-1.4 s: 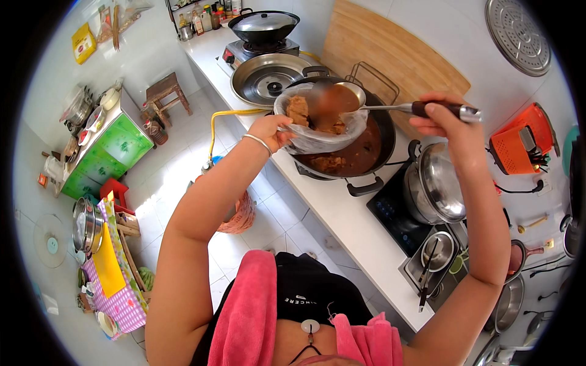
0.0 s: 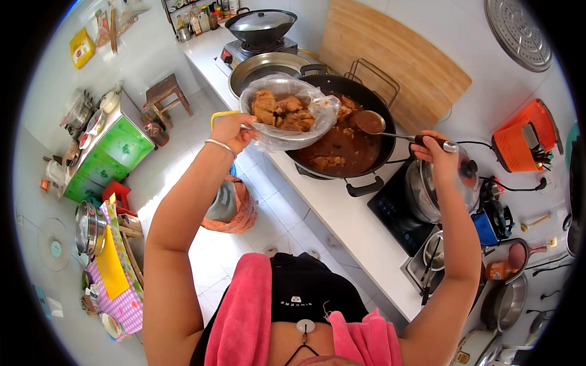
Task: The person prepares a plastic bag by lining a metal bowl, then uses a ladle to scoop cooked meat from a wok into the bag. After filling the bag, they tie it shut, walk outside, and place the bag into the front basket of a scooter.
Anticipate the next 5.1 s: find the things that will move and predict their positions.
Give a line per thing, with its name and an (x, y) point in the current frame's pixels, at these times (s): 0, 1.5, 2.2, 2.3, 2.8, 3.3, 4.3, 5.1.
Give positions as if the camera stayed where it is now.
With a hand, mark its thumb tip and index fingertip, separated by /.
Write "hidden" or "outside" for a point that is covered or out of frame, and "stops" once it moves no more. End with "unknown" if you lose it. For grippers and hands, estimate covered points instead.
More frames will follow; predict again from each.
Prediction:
metal bowl: (286, 113) (313, 127) (229, 140) (224, 148) (231, 180) (292, 231) (397, 268) (402, 273)
clear plastic bag of meat: (286, 112) (312, 126) (228, 139) (223, 147) (230, 180) (292, 228) (379, 256) (387, 262)
steel ladle with brown handle: (403, 137) (415, 122) (333, 154) (320, 161) (320, 158) (369, 159) (380, 168) (380, 168)
left hand: (251, 117)/(250, 118) (274, 134)/(274, 133) (188, 161)/(191, 158) (186, 169)/(188, 167) (194, 198)/(198, 193) (256, 234)/(259, 230) (345, 236)/(344, 243) (366, 251)/(363, 251)
right hand: (428, 137)/(425, 132) (438, 142)/(436, 129) (351, 206)/(343, 190) (338, 210)/(326, 195) (338, 210)/(327, 193) (383, 179)/(387, 165) (404, 278)/(396, 278) (409, 275)/(408, 276)

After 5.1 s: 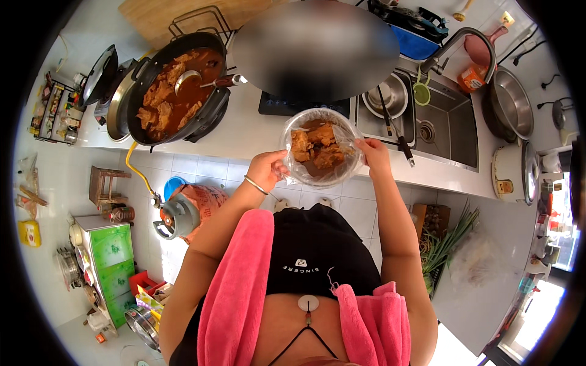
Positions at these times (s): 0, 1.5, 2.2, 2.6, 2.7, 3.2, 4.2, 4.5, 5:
left hand: (282, 155)/(281, 157) (284, 141)/(289, 139) (277, 146)/(271, 145) (275, 141)/(274, 119) (286, 129)/(284, 107) (287, 110)/(281, 92) (330, 113)/(331, 122) (332, 107)/(330, 126) (321, 123)/(324, 120)
right hand: (360, 141)/(361, 144) (369, 120)/(371, 120) (323, 132)/(329, 138) (319, 121)/(322, 122) (327, 113)/(329, 113) (360, 105)/(359, 108) (344, 115)/(340, 102) (334, 122)/(336, 120) (340, 129)/(333, 119)

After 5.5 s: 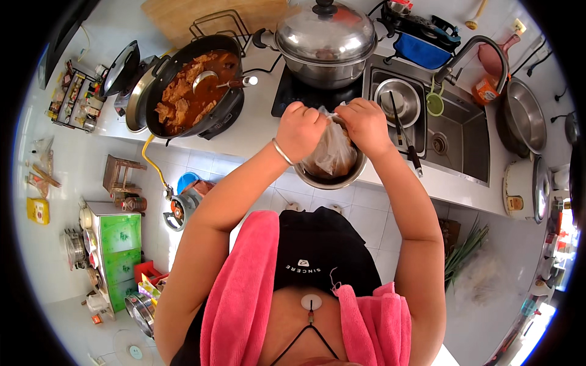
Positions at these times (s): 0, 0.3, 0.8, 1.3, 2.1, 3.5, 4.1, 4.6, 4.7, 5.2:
left hand: (322, 123)/(323, 121) (305, 167)/(298, 168) (317, 135)/(318, 141) (336, 138)/(330, 136) (336, 135)/(336, 132) (314, 123)/(311, 145) (320, 135)/(320, 138) (317, 120)/(315, 120) (320, 120)/(319, 120) (300, 130)/(295, 124)
right hand: (348, 114)/(343, 113) (367, 112)/(362, 114) (359, 108)/(358, 109) (341, 131)/(332, 122) (333, 131)/(326, 128) (338, 138)/(339, 138) (340, 126)/(337, 123) (340, 118)/(341, 122) (343, 118)/(343, 122) (328, 123)/(328, 127)

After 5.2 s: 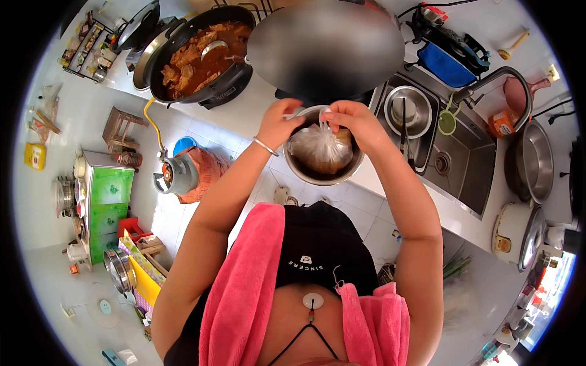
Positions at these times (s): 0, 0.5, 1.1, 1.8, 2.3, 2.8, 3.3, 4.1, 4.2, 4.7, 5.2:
metal bowl: (323, 146) (330, 146) (340, 153) (340, 153) hidden hidden hidden hidden hidden hidden hidden
clear plastic bag of meat: (321, 148) (310, 135) (367, 346) outside outside outside outside outside outside outside outside
left hand: (299, 118)/(296, 110) (300, 154)/(301, 155) (300, 181)/(301, 182) (325, 264)/(321, 260) outside outside outside outside (448, 365)/(450, 363) (457, 363)/(458, 361) outside
right hand: (327, 117)/(327, 121) (384, 83)/(370, 86) outside outside outside outside outside outside outside outside outside

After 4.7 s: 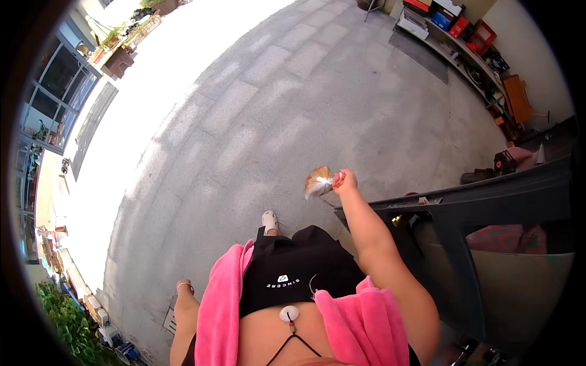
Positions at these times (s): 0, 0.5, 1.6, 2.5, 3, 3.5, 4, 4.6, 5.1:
clear plastic bag of meat: (319, 182) (367, 160) (411, 150) (502, 116) (522, 123) (531, 144) (535, 163) (541, 176) (544, 181)
left hand: (191, 279)/(190, 282) (282, 93)/(286, 89) (418, 44)/(421, 45) (475, 71)/(474, 71) (473, 67)/(471, 66) (495, 96)/(493, 95) (519, 123)/(518, 123) (527, 135)/(526, 134) (535, 148)/(534, 147)
right hand: (342, 169)/(342, 172) (385, 163)/(383, 167) (430, 175)/(427, 169) (511, 126)/(510, 127) (528, 130)/(527, 130) (536, 152)/(535, 151) (538, 169)/(537, 169) (545, 183)/(544, 183) (546, 188)/(545, 188)

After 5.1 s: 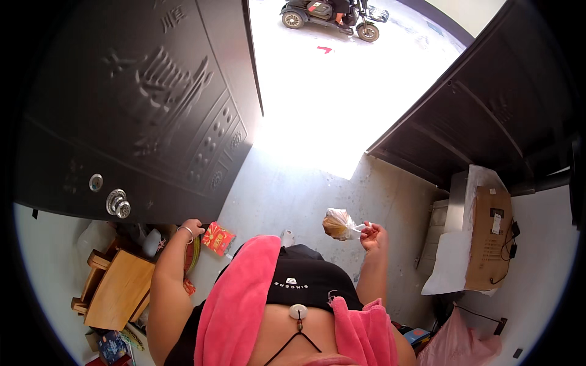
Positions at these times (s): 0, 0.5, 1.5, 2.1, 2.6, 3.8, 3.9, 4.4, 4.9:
clear plastic bag of meat: (339, 224) (364, 138) (383, 39) (391, 36) (399, 27) (409, 20) (408, 17) (398, 1) (389, 4)
black wire basket lid: (377, 12) (377, 12) (377, 12) (377, 12) (377, 12) (381, 14) (382, 12) (377, 0) outside
left hand: (201, 230)/(198, 227) (220, 175)/(218, 178) (266, 68)/(263, 71) (334, 17)/(332, 18) (324, 23)/(320, 25) (391, 21)/(388, 18) (392, 18)/(389, 16) outside outside
right hand: (372, 223)/(367, 222) (394, 134)/(389, 135) (401, 39)/(397, 40) (404, 36)/(401, 37) (411, 28)/(409, 29) (416, 21)/(415, 22) (416, 18)/(414, 19) (407, 2)/(404, 3) (396, 4)/(395, 6)

